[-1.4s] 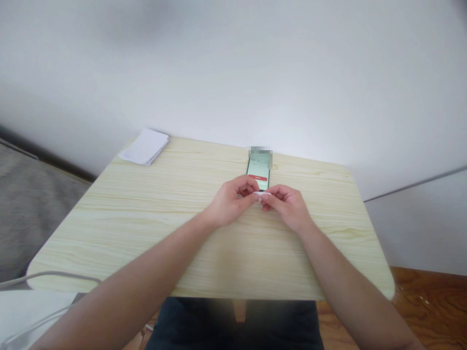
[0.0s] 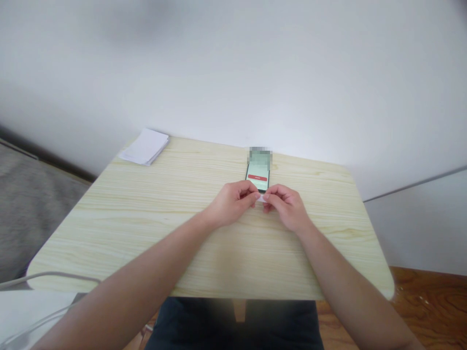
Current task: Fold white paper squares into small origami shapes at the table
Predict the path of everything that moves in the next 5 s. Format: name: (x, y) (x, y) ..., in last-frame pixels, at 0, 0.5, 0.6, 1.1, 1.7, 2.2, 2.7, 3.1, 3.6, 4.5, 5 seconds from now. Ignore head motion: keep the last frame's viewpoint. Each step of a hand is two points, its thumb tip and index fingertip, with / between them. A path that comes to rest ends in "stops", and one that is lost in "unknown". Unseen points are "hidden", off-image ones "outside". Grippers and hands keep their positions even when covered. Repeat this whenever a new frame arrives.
left hand: (261, 195)/(257, 201) (260, 195)/(259, 202) (261, 195)/(259, 202) (258, 192)/(255, 198) (256, 190)/(254, 193) (254, 187)/(252, 187) (255, 194)/(254, 194) (257, 198)/(258, 195) (255, 195)/(256, 194) (254, 201)/(254, 202) (253, 202)/(254, 201)
right hand: (264, 195)/(265, 200) (263, 197)/(263, 200) (263, 197)/(264, 201) (265, 194)/(267, 199) (265, 193)/(264, 192) (264, 198)/(265, 191) (267, 195)/(266, 196) (266, 197)/(265, 196) (270, 198)/(266, 196) (264, 205)/(261, 202) (262, 205)/(259, 201)

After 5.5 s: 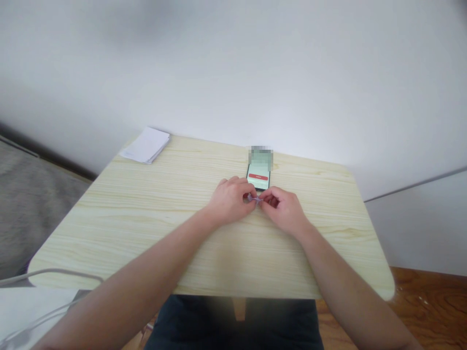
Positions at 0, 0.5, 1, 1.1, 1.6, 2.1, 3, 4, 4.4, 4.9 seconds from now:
small folded white origami piece: (256, 199) (257, 198) (258, 197) (257, 199) (258, 197) (256, 197) (257, 199) (261, 201) (283, 197) (341, 165)
left hand: (255, 200)/(254, 200) (256, 199)/(254, 198) (248, 197)/(251, 197) (247, 197)/(251, 197) (247, 197)/(250, 198) (247, 198)/(251, 199) (250, 200)/(253, 201) (253, 202)/(254, 202) (258, 196)/(253, 199) (255, 190)/(251, 194)
right hand: (263, 203)/(260, 200) (267, 203)/(263, 201) (270, 202)/(264, 201) (271, 202)/(265, 201) (271, 201)/(264, 200) (263, 202)/(259, 201) (264, 200)/(261, 199) (271, 197)/(268, 197) (292, 194)/(290, 195) (344, 163)/(345, 163)

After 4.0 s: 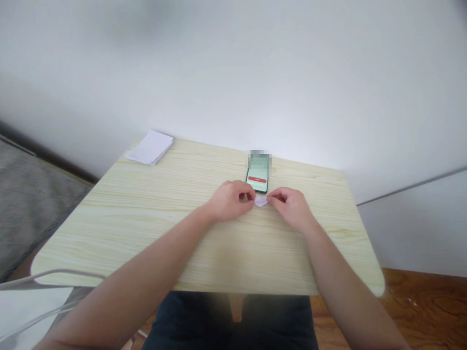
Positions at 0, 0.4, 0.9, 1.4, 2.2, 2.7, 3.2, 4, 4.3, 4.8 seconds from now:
small folded white origami piece: (260, 201) (279, 198) (331, 170) stops
white paper sheet: hidden hidden hidden hidden hidden hidden hidden (156, 149) (167, 131) (241, 202)
left hand: (253, 203)/(254, 203) (258, 197)/(253, 200) (255, 192)/(250, 195) (254, 190)/(250, 194) (203, 158)/(203, 159) (162, 157)/(147, 148) (169, 157)/(152, 155) (157, 155)/(153, 152) (159, 146)/(161, 140) (242, 225)/(240, 224)
right hand: (269, 199)/(267, 199) (289, 196)/(287, 197) (336, 168)/(338, 168) unknown

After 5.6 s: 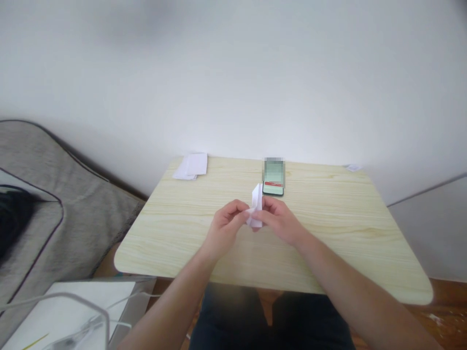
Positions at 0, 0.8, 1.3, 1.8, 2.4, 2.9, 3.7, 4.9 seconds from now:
white paper sheet: (254, 206) (168, 195) (190, 186) (277, 170) (276, 198) (275, 211) stops
white paper sheet: (258, 206) (198, 165) stops
left hand: (249, 211)/(250, 217) (147, 217)/(144, 209) (168, 204)/(166, 197) (256, 159)/(257, 157) (264, 196)/(268, 194) (272, 202)/(270, 202) (270, 196)/(268, 198) (271, 198)/(269, 198)
right hand: (253, 214)/(254, 213) (201, 172)/(205, 170) (206, 165)/(209, 171) (299, 164)/(289, 155) (287, 197)/(286, 196) (282, 208)/(284, 204) (286, 199)/(282, 200) (284, 200)/(285, 208)

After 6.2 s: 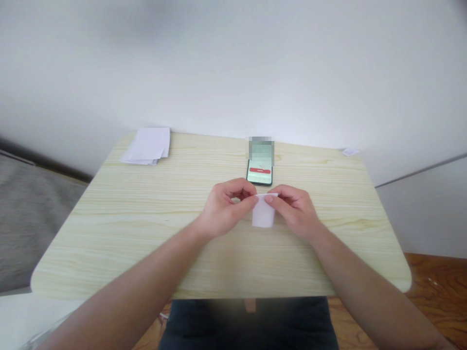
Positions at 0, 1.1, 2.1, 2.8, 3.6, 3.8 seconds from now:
white paper sheet: (264, 210) (263, 205) (256, 190) (265, 216) (265, 194) (264, 194)
left hand: (258, 199)/(256, 201) (257, 192)/(255, 196) (248, 179)/(243, 184) (263, 203)/(262, 207) (256, 191)/(252, 194) (257, 192)/(251, 189)
right hand: (267, 198)/(265, 204) (267, 196)/(265, 205) (269, 195)/(267, 212) (269, 198)/(272, 207) (266, 197)/(263, 192) (266, 197)/(264, 189)

